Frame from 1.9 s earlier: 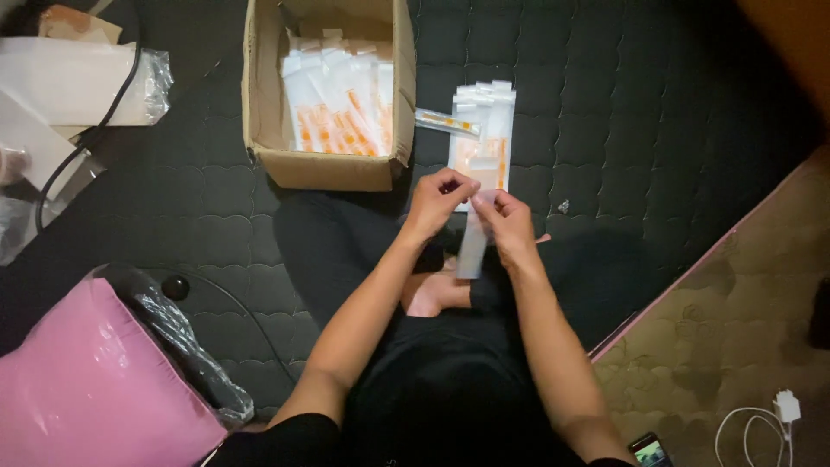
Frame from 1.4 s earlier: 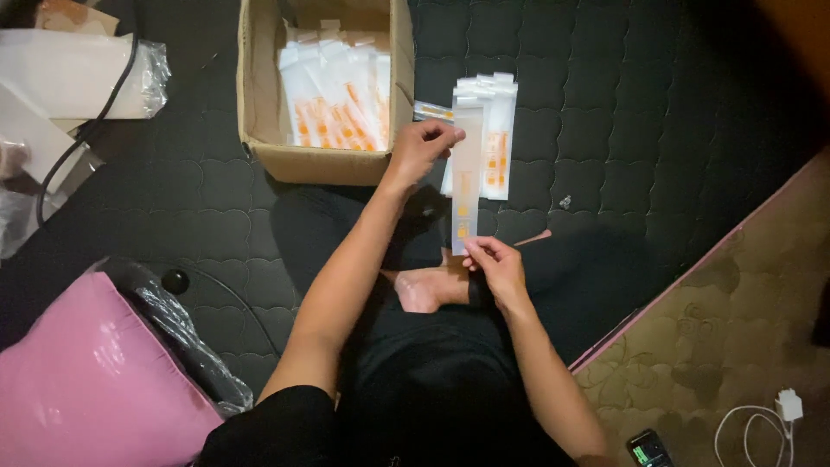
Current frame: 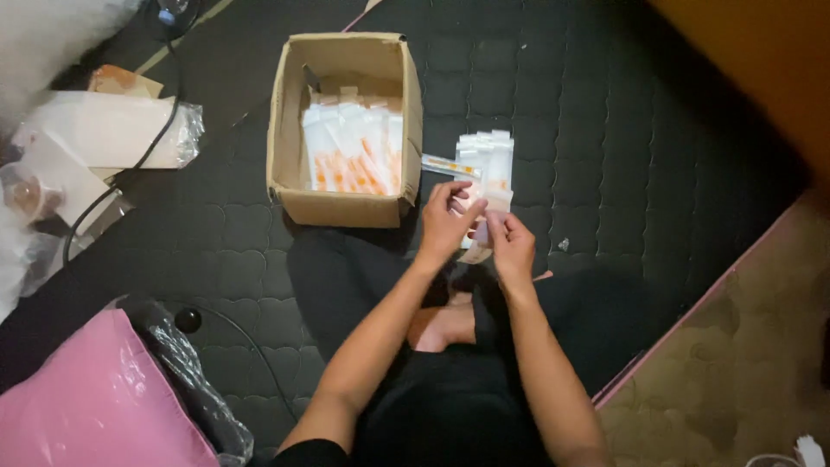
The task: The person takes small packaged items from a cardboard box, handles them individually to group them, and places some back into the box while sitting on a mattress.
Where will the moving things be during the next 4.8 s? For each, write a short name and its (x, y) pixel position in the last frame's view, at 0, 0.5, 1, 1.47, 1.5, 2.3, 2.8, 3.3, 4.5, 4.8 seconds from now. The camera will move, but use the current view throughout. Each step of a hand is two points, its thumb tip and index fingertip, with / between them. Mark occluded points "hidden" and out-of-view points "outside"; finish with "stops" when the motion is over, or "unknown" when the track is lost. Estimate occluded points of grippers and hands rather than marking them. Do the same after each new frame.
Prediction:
translucent plastic sleeve with orange print: (484, 228) (478, 225) (473, 197) (485, 225) (486, 230) (475, 222) (479, 220) (475, 239) (466, 239) (467, 240)
left hand: (484, 201)/(468, 184) (492, 169)/(487, 183) (481, 151)/(478, 165) (503, 198)/(494, 209) (504, 204)/(494, 215) (489, 166)/(487, 172) (478, 165)/(477, 173) (450, 235)/(450, 236) (416, 231)/(416, 234) (417, 232)/(418, 234)
right hand: (491, 215)/(487, 218) (476, 243)/(469, 240) (468, 292)/(459, 287) (497, 235)/(502, 222) (498, 228)/(504, 214) (481, 283)/(478, 279) (497, 275)/(495, 272) (504, 238)/(502, 240) (520, 240)/(522, 243) (520, 240)/(522, 243)

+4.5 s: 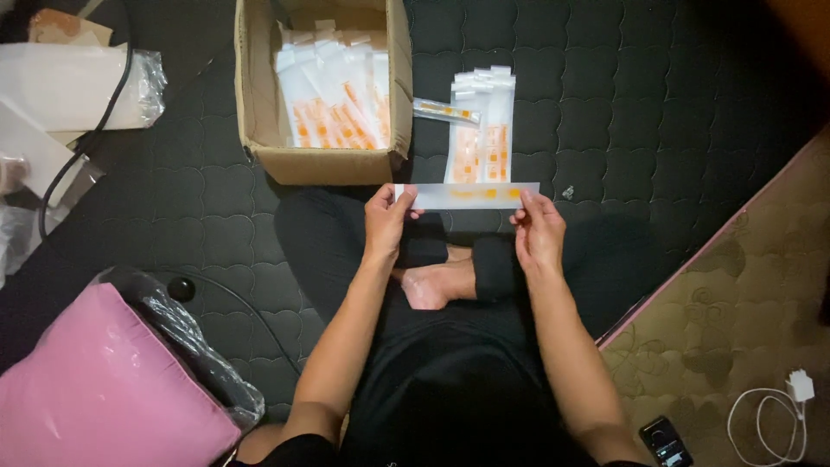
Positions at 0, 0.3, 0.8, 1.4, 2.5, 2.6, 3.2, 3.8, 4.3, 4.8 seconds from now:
translucent plastic sleeve with orange print: (467, 196) (468, 197) (468, 195) (468, 218) (457, 173) (458, 171) (486, 172) (506, 157) (498, 130) (506, 132)
narrow clear packet with orange print: (446, 112) (446, 112) (446, 112) (446, 112) (446, 112) (446, 112) (446, 112) (462, 110) (461, 89) (485, 99)
left hand: (413, 190)/(413, 193) (414, 190)/(415, 193) (415, 190)/(415, 192) (462, 197)/(457, 194) (476, 100)/(470, 109) (473, 100)/(467, 109) (504, 117)/(496, 128) (444, 114)/(446, 99) (444, 107)/(442, 95) (473, 98)/(463, 103)
right hand: (525, 193)/(527, 197) (526, 194)/(527, 197) (526, 192)/(528, 194) (469, 195)/(472, 191) (469, 242)/(468, 239) (472, 251)/(469, 250) (500, 179)/(499, 171) (508, 164)/(511, 155) (497, 137)/(505, 123) (492, 142)/(502, 129)

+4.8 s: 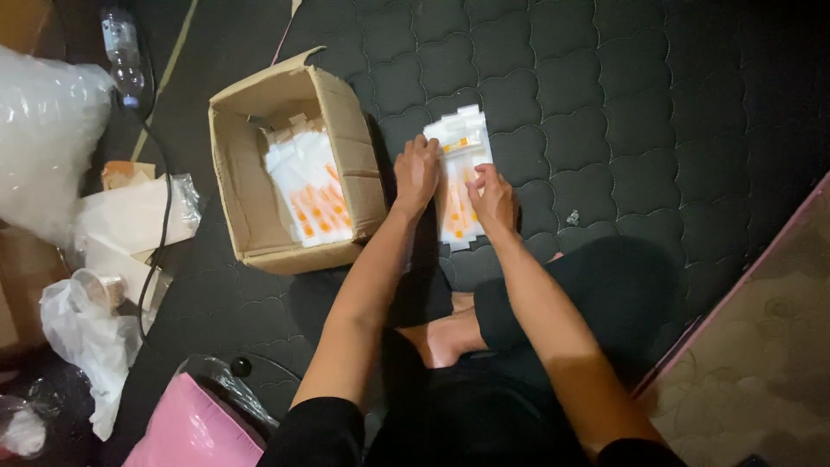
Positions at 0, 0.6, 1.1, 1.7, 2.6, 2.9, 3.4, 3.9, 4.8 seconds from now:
translucent plastic sleeve with orange print: hidden hidden hidden (383, 170) (426, 295) (415, 281) (423, 270) (423, 260) (454, 257)
narrow clear packet with orange print: (453, 145) (450, 146) (429, 164) stops
left hand: (439, 148)/(433, 153) (444, 147)/(435, 122) (329, 124)/(347, 120) (351, 136)/(355, 119) (390, 271)/(388, 277) (368, 275)/(370, 282) (363, 270)/(365, 272) (362, 261)/(364, 263) (420, 303)/(421, 297)
right hand: (469, 186)/(476, 171) (475, 179)/(488, 171) (360, 170)/(359, 163) (388, 163)/(386, 162) (394, 289)/(400, 286) (413, 286)/(416, 281) (485, 262)/(485, 254) (493, 253)/(495, 243) (473, 228)/(476, 223)

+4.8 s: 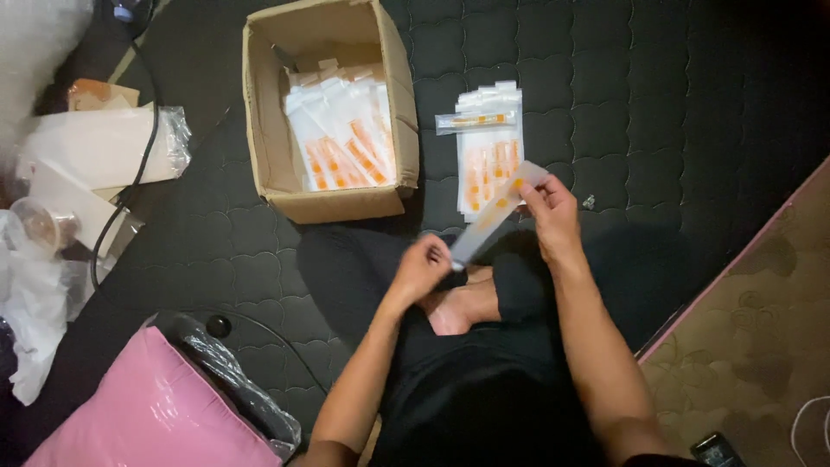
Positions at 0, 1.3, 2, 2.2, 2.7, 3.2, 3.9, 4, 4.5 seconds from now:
translucent plastic sleeve with orange print: (494, 215) (476, 214) (480, 210) (503, 209) (523, 216) (505, 214) (497, 213) stops
left hand: (446, 262)/(449, 256) (473, 152)/(474, 152) (469, 153)/(468, 154) (454, 175)/(450, 172) (474, 226)/(473, 226) (433, 221)/(435, 222) (426, 218)/(428, 221) stops
right hand: (524, 186)/(525, 182) (482, 268)/(480, 259) (492, 260)/(492, 251) (545, 234)/(545, 230) (480, 219)/(481, 221) (523, 208)/(529, 211) (538, 206)/(545, 206) stops

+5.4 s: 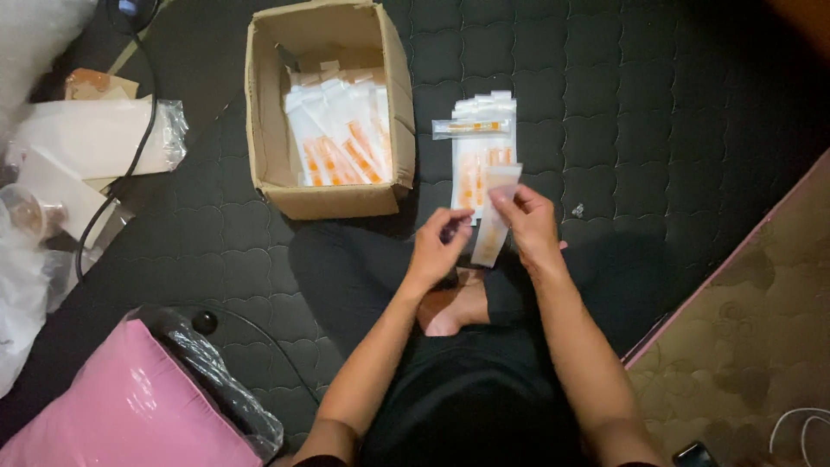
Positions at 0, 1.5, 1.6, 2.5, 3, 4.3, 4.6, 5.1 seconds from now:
translucent plastic sleeve with orange print: (495, 217) (470, 205) (472, 204) (468, 219) (489, 233) (473, 219) (474, 218) (489, 212)
left hand: (470, 229)/(474, 213) (465, 148)/(465, 153) (467, 148)/(467, 152) (465, 173)/(463, 179) (470, 205)/(471, 201) (474, 151)/(473, 157) (476, 151)/(476, 157) (458, 152)/(456, 158)
right hand: (491, 193)/(495, 192) (474, 269)/(473, 263) (476, 268)/(475, 263) (469, 280)/(477, 276) (506, 210)/(486, 213) (479, 272)/(465, 276) (478, 272)/(465, 276) (515, 262)/(513, 267)

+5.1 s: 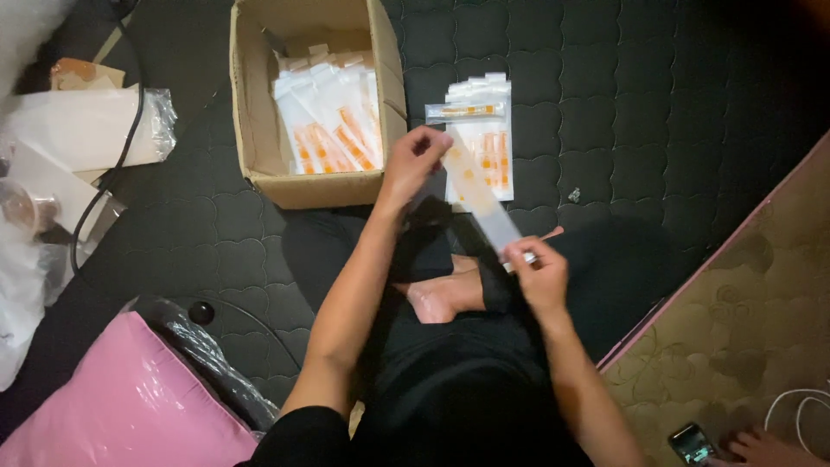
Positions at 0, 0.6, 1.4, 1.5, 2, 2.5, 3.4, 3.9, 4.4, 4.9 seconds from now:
translucent plastic sleeve with orange print: (481, 198) (482, 219) (484, 202) (484, 203) (485, 203) (497, 205) (469, 208) (465, 195) stops
left hand: (449, 138)/(447, 144) (452, 226)/(453, 225) (412, 202)/(412, 205) (412, 201)/(413, 204) (413, 200)/(413, 203) (430, 242)/(432, 235) (468, 146)/(463, 157) (463, 130)/(461, 141) stops
right hand: (508, 248)/(506, 254) (471, 217)/(464, 221) (530, 200)/(536, 203) (530, 200)/(536, 204) (530, 198)/(536, 201) (534, 180)/(537, 177) (470, 238)/(472, 231) (468, 262)/(469, 259) stops

